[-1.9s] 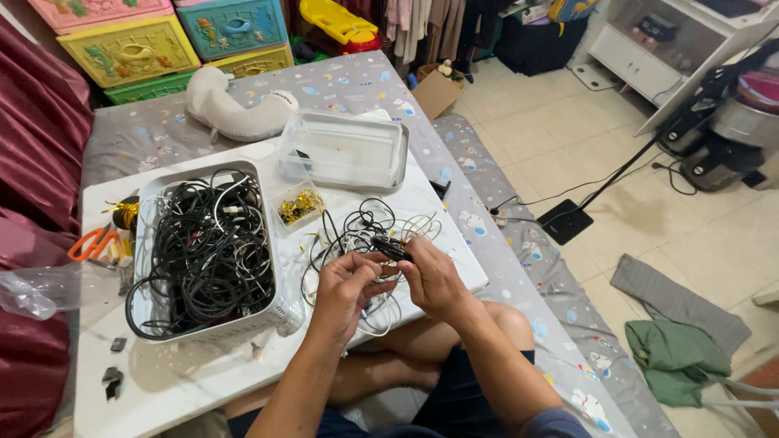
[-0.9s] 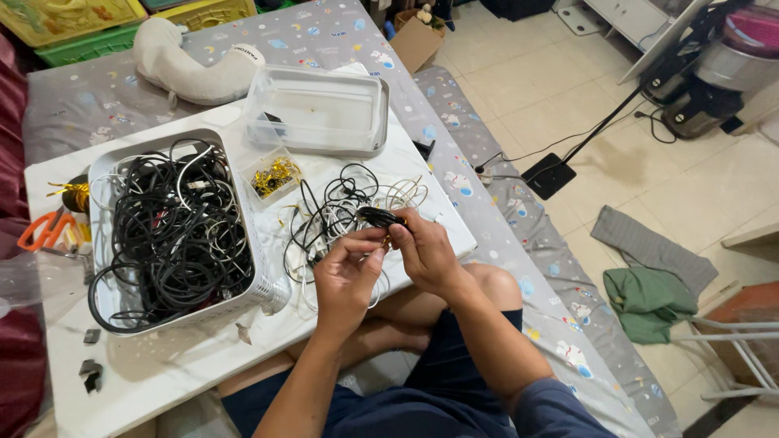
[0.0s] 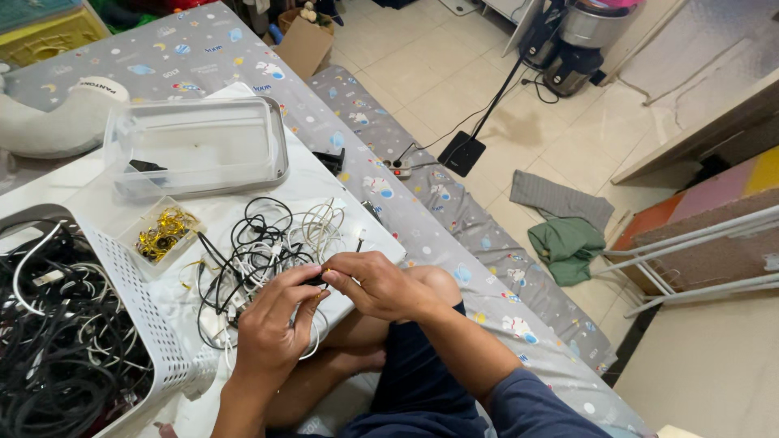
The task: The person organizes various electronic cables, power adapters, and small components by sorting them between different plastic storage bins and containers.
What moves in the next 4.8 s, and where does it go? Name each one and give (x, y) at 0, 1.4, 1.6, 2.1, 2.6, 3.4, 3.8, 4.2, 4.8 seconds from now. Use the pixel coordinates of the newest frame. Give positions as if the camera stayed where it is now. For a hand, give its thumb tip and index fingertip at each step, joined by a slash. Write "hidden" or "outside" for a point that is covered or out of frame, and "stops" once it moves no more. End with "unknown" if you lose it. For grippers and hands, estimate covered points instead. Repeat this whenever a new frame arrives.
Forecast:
coiled black cable: (321, 279) (313, 325) (314, 331) (319, 339) (315, 345) (339, 316) (344, 295) (333, 255) (239, 191)
gold twist tie: (324, 287) (301, 307) (298, 317) (299, 319) (306, 334) (310, 343) (331, 314) (320, 279) (228, 209)
left hand: (320, 295)/(314, 285) (299, 314)/(285, 324) (298, 316)/(283, 327) (300, 322)/(291, 320) (293, 322)/(294, 322) (291, 351)/(284, 347) (250, 336)/(245, 331) (162, 250)/(170, 246) (148, 216)/(155, 215)
right hand: (329, 277)/(328, 279) (320, 297)/(314, 292) (321, 302)/(314, 294) (320, 318)/(308, 308) (320, 331)/(330, 322) (340, 301)/(334, 284) (350, 283)/(351, 270) (336, 240)/(334, 230) (252, 172)/(243, 169)

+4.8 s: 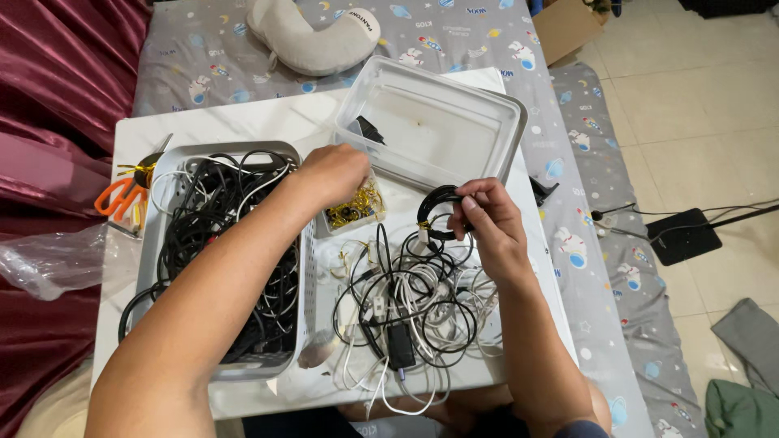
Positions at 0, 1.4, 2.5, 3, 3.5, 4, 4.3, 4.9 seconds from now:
coiled black cable: (444, 213) (444, 220) (441, 222) (439, 218) (441, 228) (441, 223) (443, 259) (439, 318)
gold twist tie: hidden hidden (360, 182) (403, 199) (435, 210) (422, 229) (416, 283) (436, 321)
left hand: (348, 181)/(353, 182) (348, 205)/(355, 204) (355, 190)/(347, 189) (403, 188)/(395, 187) (428, 209)/(426, 200) (417, 237)/(409, 245) (414, 271)/(410, 284) (433, 320)/(437, 319)
right hand: (467, 201)/(461, 194) (465, 213)/(457, 208) (460, 214)/(451, 209) (454, 211)/(442, 202) (455, 212)/(449, 221) (461, 223)/(444, 213) (459, 276)/(464, 242) (459, 336)/(467, 299)

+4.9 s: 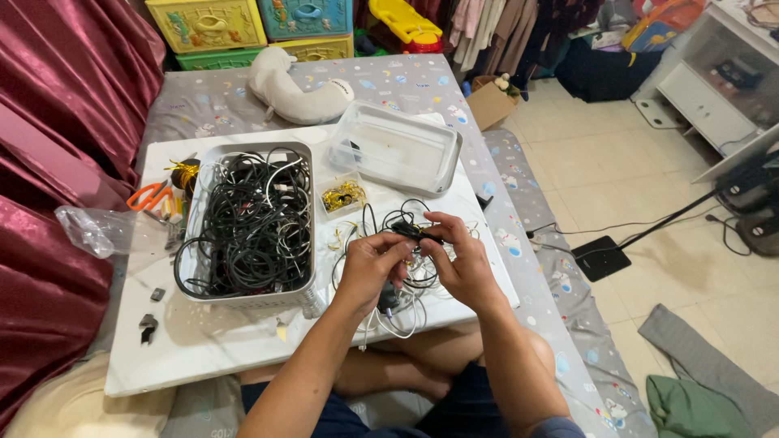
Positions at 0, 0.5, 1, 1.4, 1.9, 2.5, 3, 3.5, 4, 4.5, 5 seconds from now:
coiled black cable: (413, 231) (416, 235) (415, 250) (415, 269) (408, 273) (404, 270) (405, 271) (414, 277) (427, 271) (431, 269) (435, 274)
gold twist tie: (411, 247) (416, 248) (414, 244) (413, 239) (416, 245) (409, 257) (408, 257) (413, 260) (417, 258) (405, 252) (412, 266)
left hand: (409, 245)/(412, 247) (420, 258)/(421, 248) (424, 268)/(427, 251) (423, 237)/(422, 232) (423, 238)/(418, 256) (405, 273)/(397, 267) (400, 281)/(407, 268) (406, 272)/(411, 263) (412, 264)/(412, 256) (408, 255)/(406, 253) (403, 260)/(405, 262)
right hand: (426, 243)/(429, 216) (429, 237)/(428, 226) (427, 249)/(423, 246) (426, 247)/(422, 246) (430, 252)/(429, 249) (417, 252)/(414, 249) (416, 252)/(415, 247) (419, 260)/(414, 254) (423, 276)/(434, 249) (413, 271)/(425, 260) (421, 272)/(431, 262)

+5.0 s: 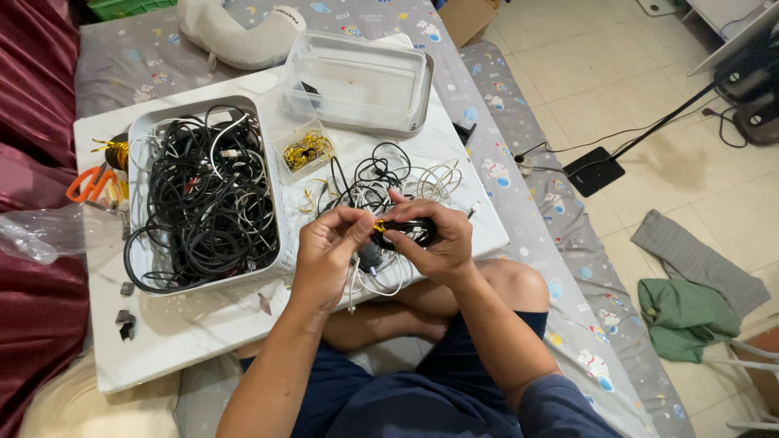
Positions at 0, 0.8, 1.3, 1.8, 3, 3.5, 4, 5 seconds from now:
coiled black cable: (404, 232) (398, 232) (400, 234) (399, 258) (394, 253) (400, 279) (406, 286) (466, 122)
gold twist tie: hidden hidden hidden (415, 280) (396, 277) (398, 303) (429, 238) (477, 137)
gold twist tie: (379, 226) (371, 221) (372, 227) (379, 258) (373, 245) (380, 259) (386, 270) (461, 109)
left hand: (369, 220)/(371, 222) (370, 233)/(367, 205) (368, 234)/(355, 191) (369, 249)/(373, 211) (377, 255)/(369, 243) (381, 276)/(377, 261) (391, 282)/(383, 256) (412, 132)/(412, 138)
right hand: (389, 231)/(398, 220) (382, 231)/(418, 231) (383, 233)/(419, 222) (387, 257)/(396, 225) (391, 243)/(409, 228) (398, 275)/(409, 257) (428, 302)/(422, 297) (468, 144)/(470, 136)

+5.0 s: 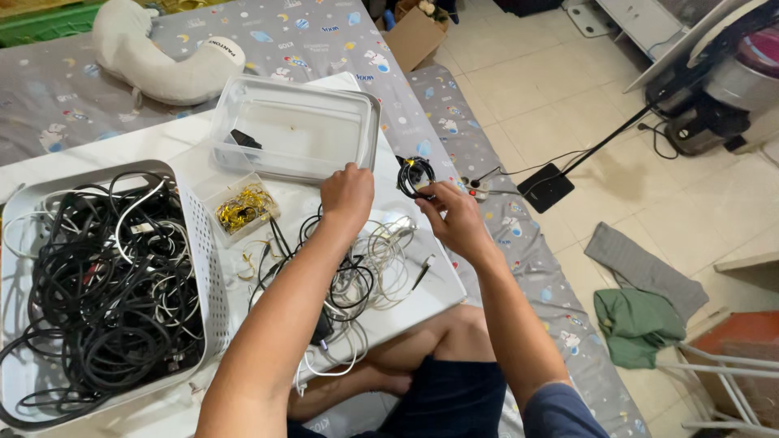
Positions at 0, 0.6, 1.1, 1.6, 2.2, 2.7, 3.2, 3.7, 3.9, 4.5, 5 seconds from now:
coiled black cable: (416, 178) (408, 184) (367, 181) (360, 168) stops
gold twist tie: (428, 195) (423, 184) (352, 184) (344, 172) stops
gold twist tie: (410, 163) (399, 172) (372, 169) (364, 156) stops
clear plastic container with grey lid underneath: (297, 131) (295, 133) (274, 121) (263, 116) stops
black power adapter with grey cable: (321, 328) (321, 328) (321, 328) (321, 328) (321, 328) (321, 328) (321, 328) (321, 328) (321, 328) (305, 325) (342, 337)
left hand: (362, 182)/(362, 187) (342, 188)/(347, 186) (332, 164)/(337, 163) (334, 236)/(337, 229) outside/(271, 431) (274, 393)/(277, 382) (269, 383)/(265, 372) (259, 377)/(256, 371) (260, 375)/(256, 369) (268, 367)/(268, 364) (260, 373)/(252, 364)
right hand: (419, 202)/(421, 193) (413, 207)/(414, 200) (395, 195)/(378, 182) (380, 421)/(372, 422) (413, 303)/(423, 266) (457, 246)/(462, 251) (454, 253)/(458, 258) (450, 253)/(455, 256) (449, 254)/(454, 257) (296, 346)/(311, 316) (327, 381)/(345, 314)

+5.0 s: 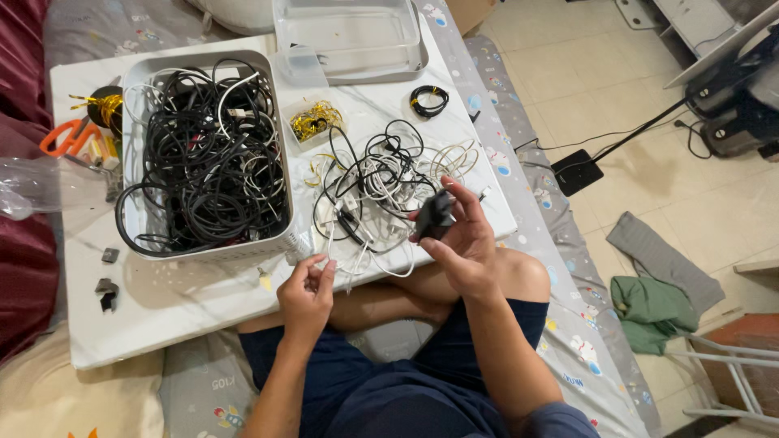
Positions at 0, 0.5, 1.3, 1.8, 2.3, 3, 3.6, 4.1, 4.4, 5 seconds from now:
black power adapter with grey cable: (433, 215) (414, 229) (261, 166) (321, 220) (341, 207) (281, 234) (364, 180) (262, 127) (177, 111) (190, 189)
left hand: (334, 263)/(327, 256) (409, 265)/(404, 224) (320, 210)/(234, 153) (353, 219)/(351, 212) (388, 190)/(369, 202) (325, 213)/(302, 220) (385, 186)/(389, 179) (320, 105)/(328, 121) (258, 63)/(266, 84) (302, 166)/(312, 169)
right hand: (422, 245)/(444, 189) (389, 250)/(405, 200) (389, 211)/(387, 203) (419, 131)/(413, 132) (405, 212)/(409, 160) (423, 83)/(406, 97) (431, 131)/(403, 109) (384, 213)/(387, 191) (386, 199)/(387, 189) (432, 212)/(436, 190)

